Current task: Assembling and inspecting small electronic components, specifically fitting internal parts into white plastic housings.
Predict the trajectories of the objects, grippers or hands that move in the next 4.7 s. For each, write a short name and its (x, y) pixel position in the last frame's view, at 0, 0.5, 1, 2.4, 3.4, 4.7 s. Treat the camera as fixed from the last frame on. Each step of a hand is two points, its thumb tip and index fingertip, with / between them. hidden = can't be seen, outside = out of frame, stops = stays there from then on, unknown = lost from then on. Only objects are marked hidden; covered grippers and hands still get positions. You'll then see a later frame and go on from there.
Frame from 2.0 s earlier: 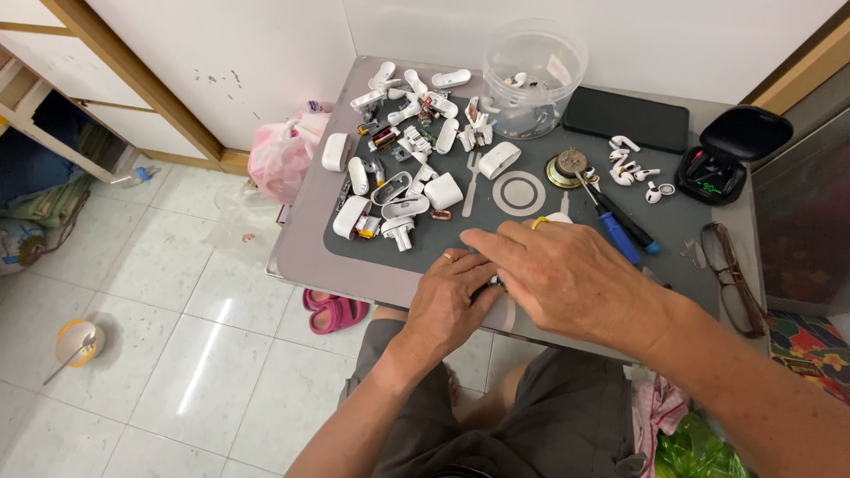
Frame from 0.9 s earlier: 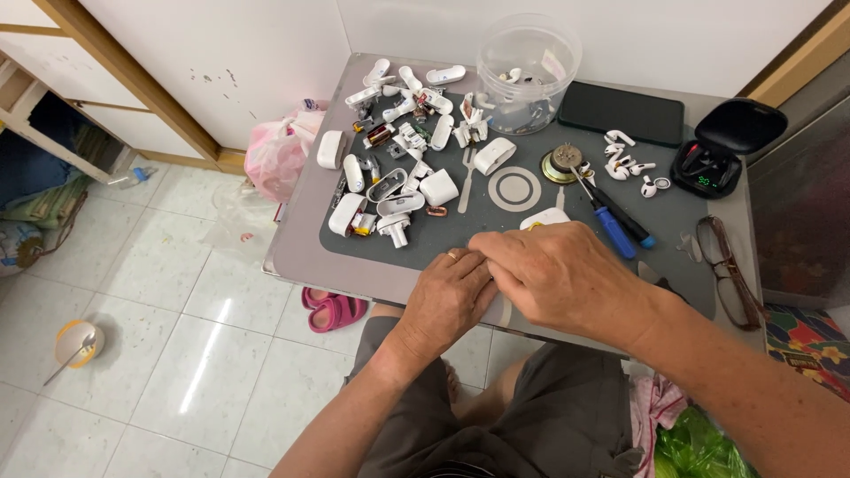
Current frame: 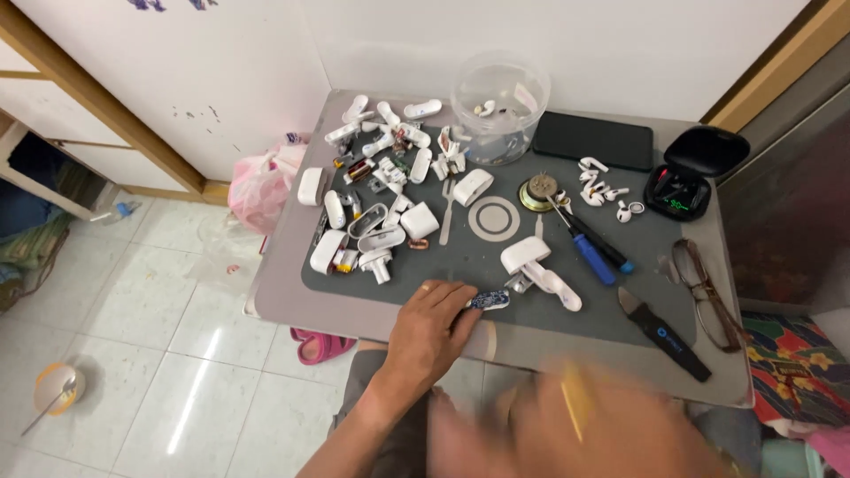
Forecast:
white earbud case core with blue circuit board: (487, 301) (480, 297) (480, 299) (480, 299) (493, 306) (513, 326)
black precision screwdriver: hidden (675, 410) (649, 358) (634, 334) (565, 304) (535, 290)
left hand: (478, 307)/(476, 292) (471, 305)/(468, 274) (478, 282)/(482, 262) (543, 181)/(531, 195) (479, 314)/(478, 291) (496, 328)/(500, 316)
right hand: (465, 437)/(482, 418) (680, 388)/(637, 347) (637, 358)/(652, 319) (620, 336)/(627, 297) (585, 324)/(562, 309) (509, 338)/(498, 328)

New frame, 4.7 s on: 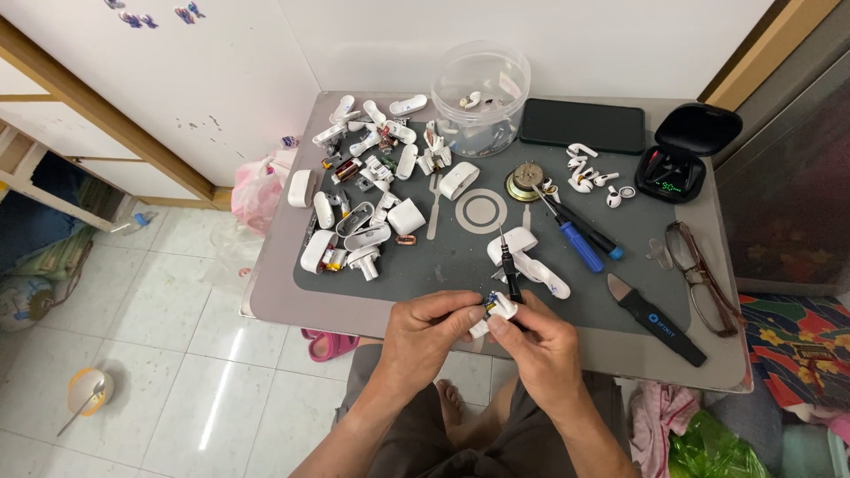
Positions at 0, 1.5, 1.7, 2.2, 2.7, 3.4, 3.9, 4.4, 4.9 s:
white earbud case core with blue circuit board: (494, 309) (466, 302) (455, 287) stops
black precision screwdriver: (510, 272) (614, 303) (619, 307) (580, 278) (585, 277) (569, 260) stops
white earbud case body shell: (511, 244) (511, 244) (511, 244) (515, 240) (473, 236) stops
white oval case lid shell: (534, 268) (534, 268) (534, 268) (534, 268) (496, 258) (525, 226) (591, 294) (585, 299) (575, 309)
left hand: (479, 312)/(483, 300) (451, 308)/(453, 289) (443, 294)/(442, 272) (501, 255)/(518, 231) (465, 247)/(479, 221) (523, 236)/(529, 227) (581, 304)/(607, 271) (594, 319)/(576, 281) (578, 335)/(555, 292)
right hand: (493, 321)/(483, 313) (607, 309)/(605, 294) (606, 308)/(604, 296) (603, 299)/(582, 288) (594, 293)/(592, 286) (568, 289)/(577, 262) (605, 297)/(595, 274) (617, 296)/(603, 275) (582, 310)/(580, 291)

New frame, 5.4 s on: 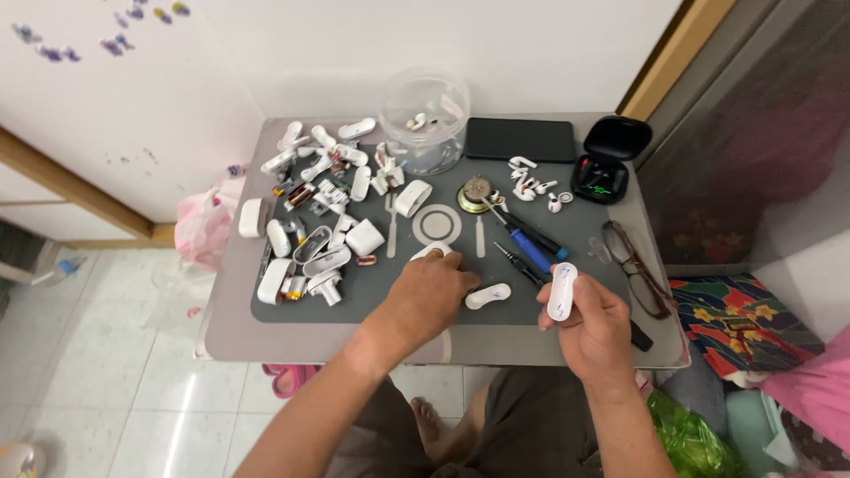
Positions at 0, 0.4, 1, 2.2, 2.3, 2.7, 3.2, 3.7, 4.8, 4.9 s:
white oval case lid shell: (562, 291) (559, 288) (554, 286) (539, 289) (537, 289) (542, 283) (548, 285) (551, 284) outside outside
small metal hinge piece: (472, 275) (477, 269) (483, 259) hidden hidden (540, 281) (549, 284) (553, 283) outside outside
left hand: (458, 287)/(469, 290) (469, 283)/(478, 274) (477, 270)/(485, 256) (539, 292)/(538, 272) (540, 289)/(536, 268) (539, 284)/(539, 280) (546, 287)/(546, 278) (552, 284)/(551, 282) outside outside
right hand: (576, 282)/(556, 268) (574, 282)/(557, 262) (572, 285)/(559, 259) (549, 295)/(548, 260) (545, 298)/(547, 260) (547, 298)/(554, 257) (546, 302)/(557, 262) (552, 299)/(564, 259) outside outside

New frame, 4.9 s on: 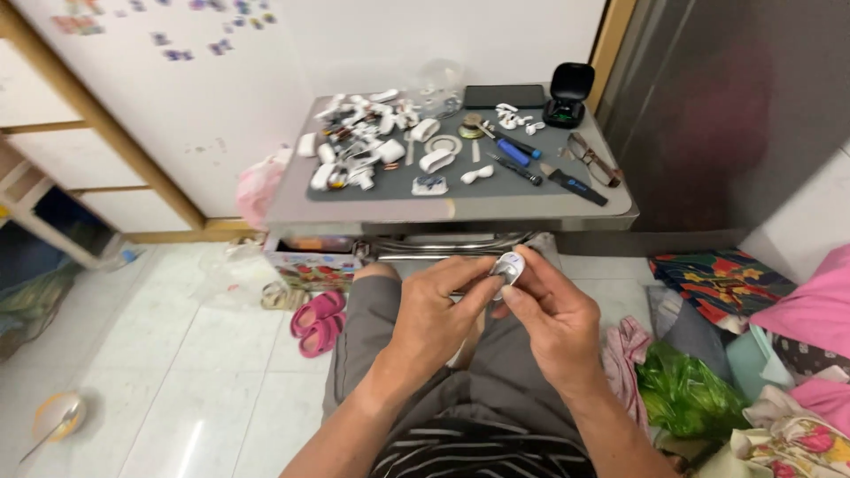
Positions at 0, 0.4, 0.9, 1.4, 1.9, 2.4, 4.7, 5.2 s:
white oval case lid shell: (506, 274) (490, 377) (487, 376) (492, 372) (496, 370) (497, 368) (469, 398) (463, 372)
small metal hinge piece: (501, 275) (484, 379) (481, 375) (486, 371) (489, 369) (489, 367) hidden hidden
left hand: (503, 278)/(498, 259) (475, 383)/(478, 383) (478, 387)/(492, 367) (480, 384)/(495, 368) (480, 380)/(495, 361) (483, 379)/(496, 365) (462, 391)/(473, 369) (460, 381)/(462, 352)
right hand: (511, 296)/(524, 248) (500, 389)/(501, 346) (500, 379)/(495, 340) (503, 372)/(495, 340) (505, 371)/(497, 339) (500, 376)/(505, 334) unknown

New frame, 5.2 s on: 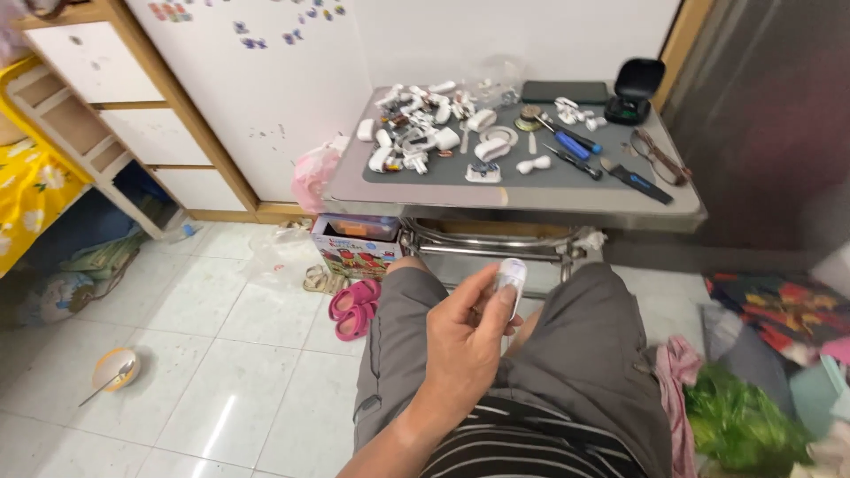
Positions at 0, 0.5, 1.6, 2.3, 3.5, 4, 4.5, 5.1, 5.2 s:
white oval case lid shell: (511, 287) (537, 302) (548, 319) (547, 345) (547, 315) (549, 317) (541, 326) (546, 331) (551, 332)
small metal hinge piece: hidden hidden (551, 327) (552, 355) (539, 315) (538, 320) (538, 324) (541, 329) (544, 330)
left hand: (508, 293)/(512, 270) (522, 310)/(536, 283) (524, 317)/(536, 305) (529, 333)/(534, 327) (527, 310)/(537, 313) (534, 314)/(533, 326) (531, 321)/(536, 325) (532, 323)/(539, 335) (536, 325)/(541, 339)

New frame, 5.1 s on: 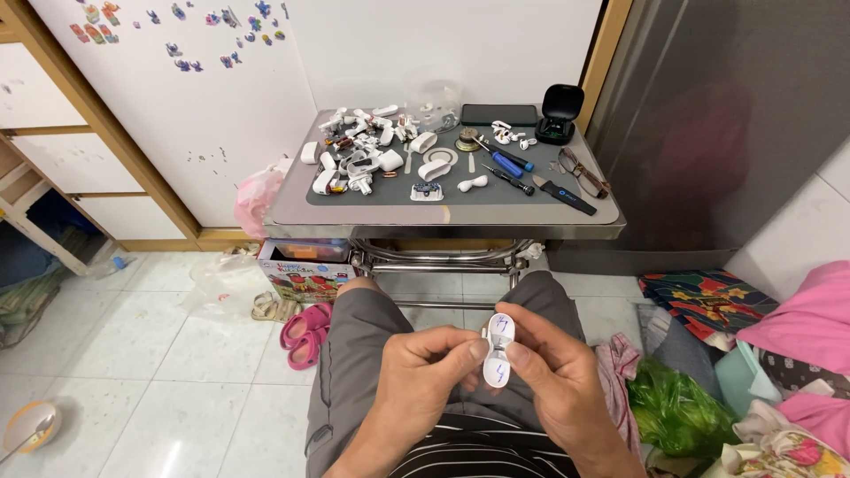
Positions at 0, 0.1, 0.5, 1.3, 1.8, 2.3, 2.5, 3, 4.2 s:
white oval case lid shell: (498, 351) (502, 351) (552, 327) (562, 330) (524, 345) (527, 345) (535, 346) (540, 348) (534, 339)
white contoured inner lid insert: (473, 183) (473, 183) (473, 183) (467, 245) (445, 309) (455, 305) (463, 307) (468, 323) (493, 310)
small metal hinge piece: (493, 349) (495, 350) (544, 325) (553, 328) (514, 343) (517, 342) (524, 343) (529, 345) (526, 333)
left hand: (484, 345)/(491, 355) (487, 346)/(493, 359) (477, 226)/(471, 243) (479, 257)/(479, 236) (455, 320)/(452, 307) (461, 314)/(465, 289) (472, 314)/(467, 299) (482, 327)/(471, 325) (509, 338)/(490, 311)
right hand: (512, 349)/(501, 309) (514, 346)/(502, 309) (568, 324)/(556, 296) (577, 325)/(563, 298) (538, 331)/(517, 300) (541, 334)/(521, 301) (549, 337)/(531, 302) (556, 340)/(540, 302) (549, 338)/(543, 297)

